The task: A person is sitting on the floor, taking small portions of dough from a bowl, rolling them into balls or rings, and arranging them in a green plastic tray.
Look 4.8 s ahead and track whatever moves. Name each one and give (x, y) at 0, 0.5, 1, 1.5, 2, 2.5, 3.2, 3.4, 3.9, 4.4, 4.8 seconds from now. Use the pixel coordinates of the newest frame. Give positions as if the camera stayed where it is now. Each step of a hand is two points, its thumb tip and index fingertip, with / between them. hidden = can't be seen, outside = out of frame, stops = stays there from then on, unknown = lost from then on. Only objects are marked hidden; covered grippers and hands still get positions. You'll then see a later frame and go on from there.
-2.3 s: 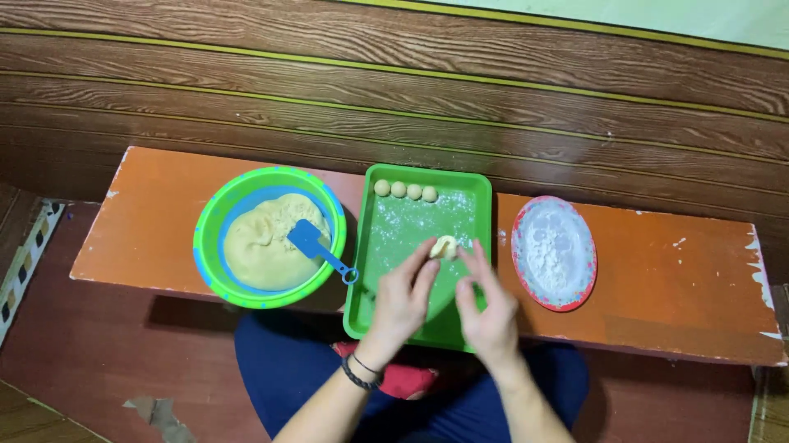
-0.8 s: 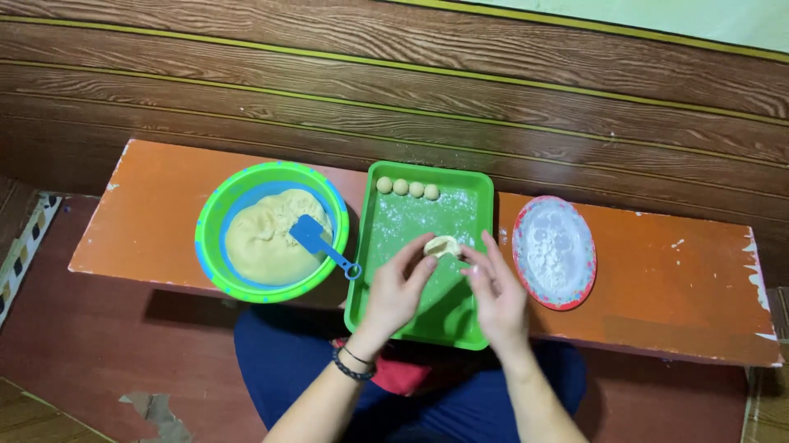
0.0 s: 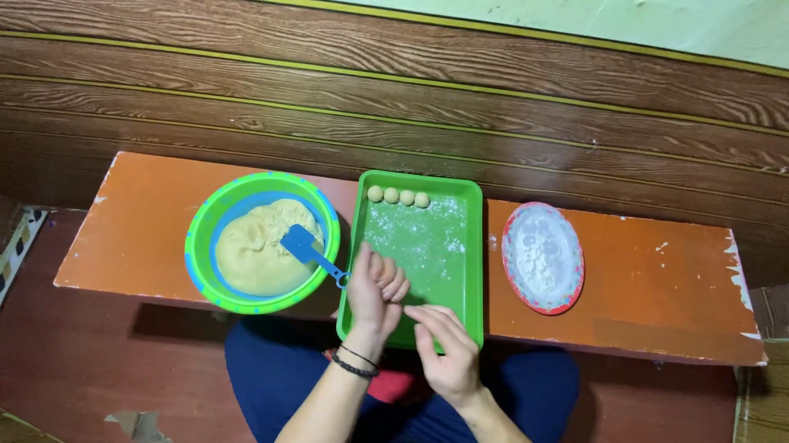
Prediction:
small piece of yellow dough: hidden hidden hidden (421, 279) (439, 291) (442, 285) (448, 278) (434, 274) (432, 289) (431, 281) (436, 274)
left hand: (368, 242)/(372, 281) (392, 274)/(433, 244) (397, 283)/(445, 261) (405, 255)/(432, 256) (443, 299)/(446, 280) (444, 296)/(442, 283) (439, 296)/(441, 283) (431, 285)/(440, 269) (431, 289)/(435, 284) (427, 282)/(428, 273) (422, 280)/(419, 253)
right hand: (420, 324)/(409, 311) (387, 380)/(383, 300) (410, 318)/(416, 251) (468, 262)/(474, 230) (450, 292)/(451, 290) (444, 284)/(437, 264) (459, 272)/(458, 251) (436, 299)/(437, 279) (438, 295)/(432, 281) (446, 289)/(445, 270) (458, 276)/(456, 257)

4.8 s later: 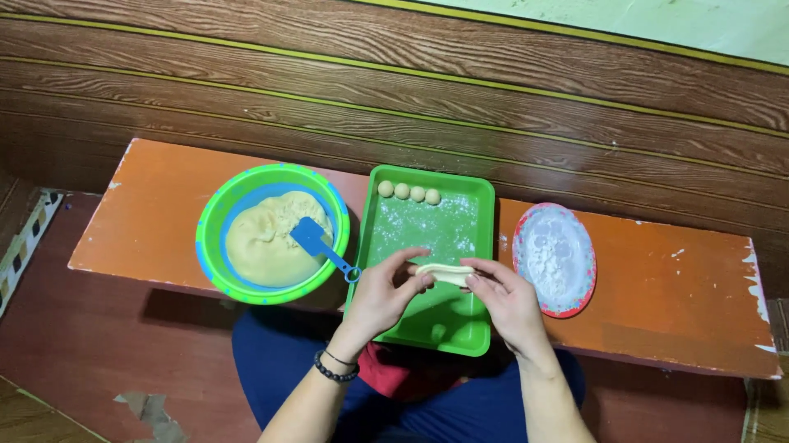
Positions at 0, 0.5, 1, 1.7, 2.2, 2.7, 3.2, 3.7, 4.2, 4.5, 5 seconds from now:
small piece of yellow dough: (445, 273) (436, 267) (433, 291) (445, 282) (451, 257) (450, 282) (447, 279) (445, 271) (444, 272) (444, 280) (449, 280)
left hand: (430, 279)/(429, 252) (442, 277)/(439, 262) (438, 297)/(435, 289) (430, 292)/(432, 275) (428, 270)/(426, 247) (452, 289)/(448, 274) (436, 285)/(437, 265) (422, 273)/(423, 253) (448, 281)/(446, 264) (446, 283)/(444, 274) (441, 293)/(441, 273)
right hand: (467, 277)/(466, 257) (463, 297)/(475, 262) (440, 305)/(439, 284) (464, 283)/(463, 266) (481, 276)/(480, 252) (449, 295)/(450, 268) (459, 290)/(461, 270) (469, 281)/(473, 252) (459, 288)/(474, 247) (442, 296)/(447, 271) (461, 282)/(462, 265)

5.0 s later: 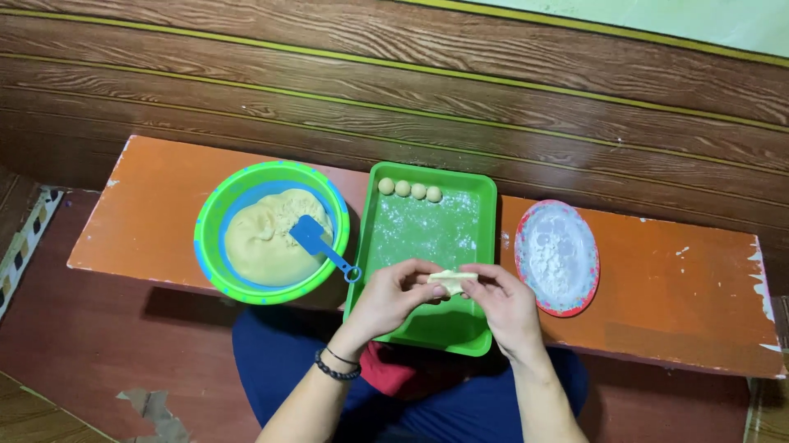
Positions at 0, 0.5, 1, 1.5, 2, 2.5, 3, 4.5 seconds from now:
small piece of yellow dough: (451, 281) (453, 256) (449, 276) (443, 288) (439, 257) (419, 273) hidden hidden
left hand: (443, 294)/(443, 273) (434, 272)/(434, 248) (443, 283)/(447, 267) (431, 293)/(435, 275) (450, 278)/(436, 243) (401, 257)/(423, 261) (448, 277)/(485, 256) (447, 315)/(459, 299)
right hand: (463, 282)/(464, 265) (482, 274)/(497, 236) (449, 288)/(450, 265) (460, 286)/(460, 269) (440, 315)/(467, 264) (469, 293)/(465, 272) (445, 292)/(460, 244) (450, 302)/(455, 238)

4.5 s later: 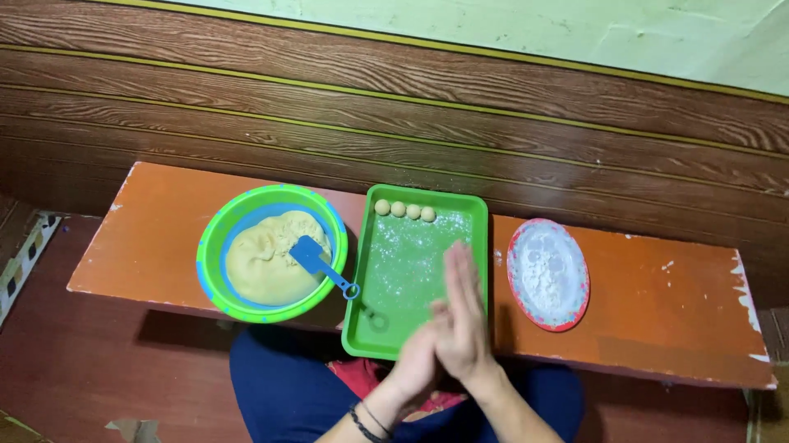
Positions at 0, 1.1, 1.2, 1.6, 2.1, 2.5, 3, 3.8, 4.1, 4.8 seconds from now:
left hand: (442, 329)/(454, 313) (431, 313)/(469, 313) (443, 323)/(467, 325) (423, 291)/(450, 289) (441, 317)/(457, 337) (428, 301)/(447, 299) (440, 318)/(461, 332) (401, 283)/(435, 266) (404, 285)/(439, 269) (435, 314)/(440, 308)
right hand: (446, 315)/(448, 253) (399, 338)/(399, 286) (443, 306)/(449, 251) (398, 352)/(397, 297) (434, 310)/(444, 254) (402, 360)/(399, 293) (430, 306)/(439, 254) (396, 356)/(399, 300) (396, 361)/(400, 294) (422, 301)/(426, 254)

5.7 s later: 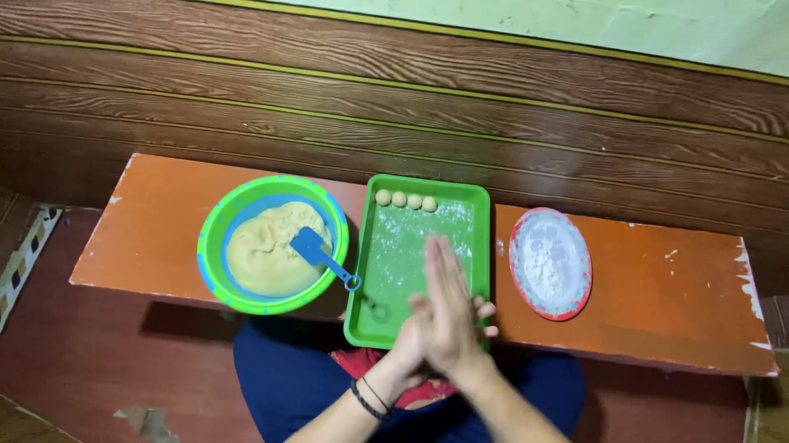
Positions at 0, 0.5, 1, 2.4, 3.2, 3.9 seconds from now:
small piece of yellow dough: hidden hidden hidden (414, 279) (452, 212) (447, 206)
left hand: (442, 303)/(455, 312) (435, 313)/(449, 290) (416, 285)/(440, 277) (401, 255)/(429, 243) (433, 311)/(433, 315) (432, 311)/(432, 317)
right hand: (412, 310)/(423, 254) (414, 312)/(425, 257) (395, 335)/(400, 279) (443, 299)/(446, 266) (450, 219)/(451, 203) (444, 213)/(447, 198)

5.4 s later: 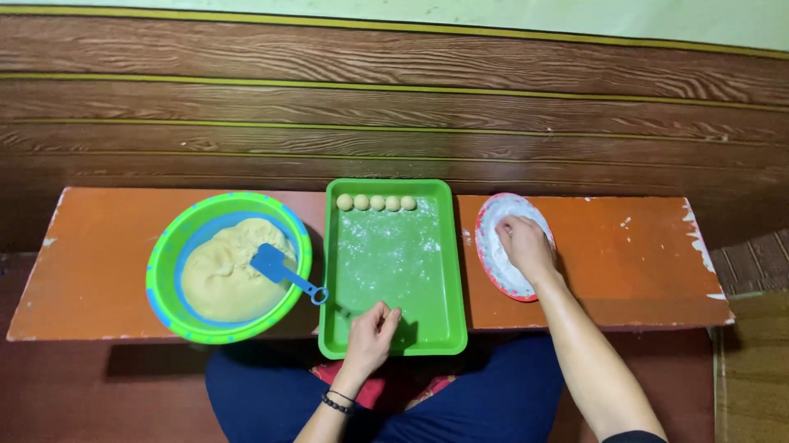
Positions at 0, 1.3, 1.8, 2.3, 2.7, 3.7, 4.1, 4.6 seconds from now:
blue spatula: (284, 271) (284, 271) (284, 271) (284, 271) (284, 271) (375, 292) (392, 289) (393, 286)
left hand: (397, 310)/(383, 330) (400, 310)/(396, 325) (408, 316)/(397, 328) (394, 303)/(390, 308) (386, 263)/(404, 257) (282, 239)/(258, 224) (281, 237)/(263, 234) (270, 240)/(269, 235)
right hand: (497, 226)/(500, 230) (356, 182)/(360, 181) (412, 187)/(414, 188) (389, 230)/(392, 236) (390, 286)/(386, 267) (394, 335)/(392, 308) (407, 335)/(409, 313) (409, 333)/(413, 308)

